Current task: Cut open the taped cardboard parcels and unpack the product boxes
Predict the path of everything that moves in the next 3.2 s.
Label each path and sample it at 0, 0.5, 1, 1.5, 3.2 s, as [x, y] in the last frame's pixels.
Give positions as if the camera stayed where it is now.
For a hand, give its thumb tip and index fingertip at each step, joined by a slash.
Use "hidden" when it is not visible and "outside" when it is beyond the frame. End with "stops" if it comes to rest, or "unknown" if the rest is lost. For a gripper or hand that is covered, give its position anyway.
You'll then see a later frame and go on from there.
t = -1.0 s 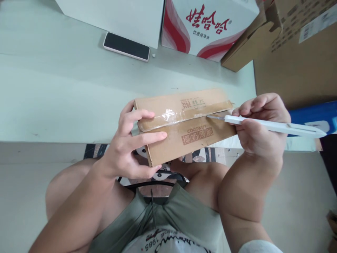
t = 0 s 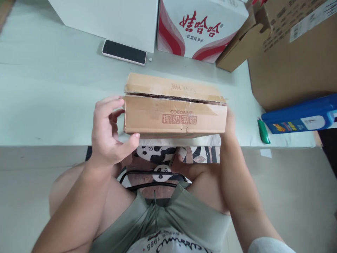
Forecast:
brown coconut-print cardboard parcel: [175, 107] [165, 123] [173, 119] [200, 109] [216, 69]
white Super Meal product box: hidden [173, 111] [173, 111] [184, 111] hidden
left hand: [145, 148]/[121, 103] [122, 155]/[134, 138] unknown
right hand: [214, 108]/[215, 109] [225, 163]/[204, 129] [224, 150]/[197, 136] [228, 137]/[201, 128] [209, 100]/[217, 76]

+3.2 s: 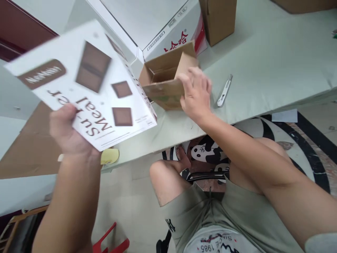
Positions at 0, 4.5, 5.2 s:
brown coconut-print cardboard parcel: [167, 79] hidden [148, 63]
left hand: [72, 104]/[69, 79] [179, 121]/[182, 122] [183, 118]/[186, 119]

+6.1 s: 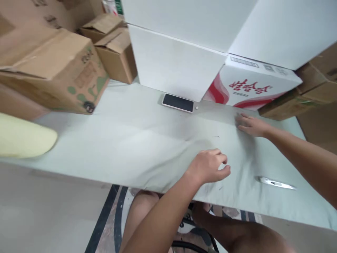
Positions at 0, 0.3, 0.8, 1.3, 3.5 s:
brown taped cardboard parcel with green print: [61, 74] [61, 74] [64, 78] [127, 93] [182, 131]
left hand: [227, 168]/[224, 166] [219, 170]/[215, 169] unknown

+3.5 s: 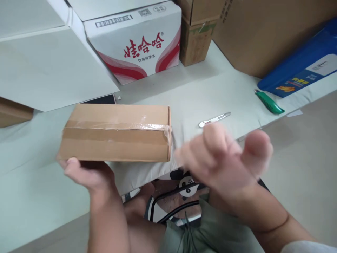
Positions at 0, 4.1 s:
white utility knife: [214, 119] [198, 151]
brown taped cardboard parcel with green print: [117, 134] [186, 135]
left hand: [81, 157]/[78, 148] [133, 187]/[118, 151]
right hand: [234, 121]/[211, 142] [170, 170]/[191, 172]

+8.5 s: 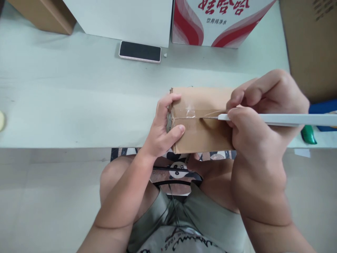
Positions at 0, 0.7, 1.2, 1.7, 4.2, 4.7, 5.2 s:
white utility knife: [276, 119] [296, 109] [312, 115] [301, 160] hidden outside outside
brown taped cardboard parcel with green print: [216, 119] [220, 119] [222, 118] [227, 122] [228, 122] [235, 121] [243, 116]
left hand: [184, 134]/[179, 98] [185, 132]/[181, 97] [191, 144]/[182, 118] [197, 151]/[187, 130] [201, 140]/[200, 133] [207, 136]/[216, 127] [204, 112]/[207, 106]
right hand: [236, 115]/[254, 116] [251, 96]/[274, 106] unknown

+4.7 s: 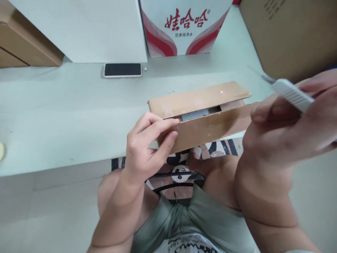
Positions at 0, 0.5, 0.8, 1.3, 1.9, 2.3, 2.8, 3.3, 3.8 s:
white utility knife: [295, 96] outside [306, 168] [271, 173] [244, 162] [264, 162] hidden hidden hidden
brown taped cardboard parcel with green print: [200, 116] [206, 111] [206, 113] [206, 113] [206, 113] [206, 113] [206, 113] [206, 113] [205, 121]
left hand: [176, 133]/[180, 124] [170, 113]/[173, 108] [182, 130]/[185, 129] [196, 155]/[195, 157] [197, 171]/[183, 169] [170, 152]/[170, 153] [140, 122]/[131, 128] [141, 111]/[134, 114] [158, 126]/[155, 120]
right hand: outside/[297, 97] [325, 107]/[304, 116] [246, 160]/[253, 159] [221, 171]/[227, 171] [226, 171]/[224, 165] [256, 173]/[249, 166] [233, 106]/[242, 103] [229, 101]/[235, 109] [252, 112]/[247, 111]

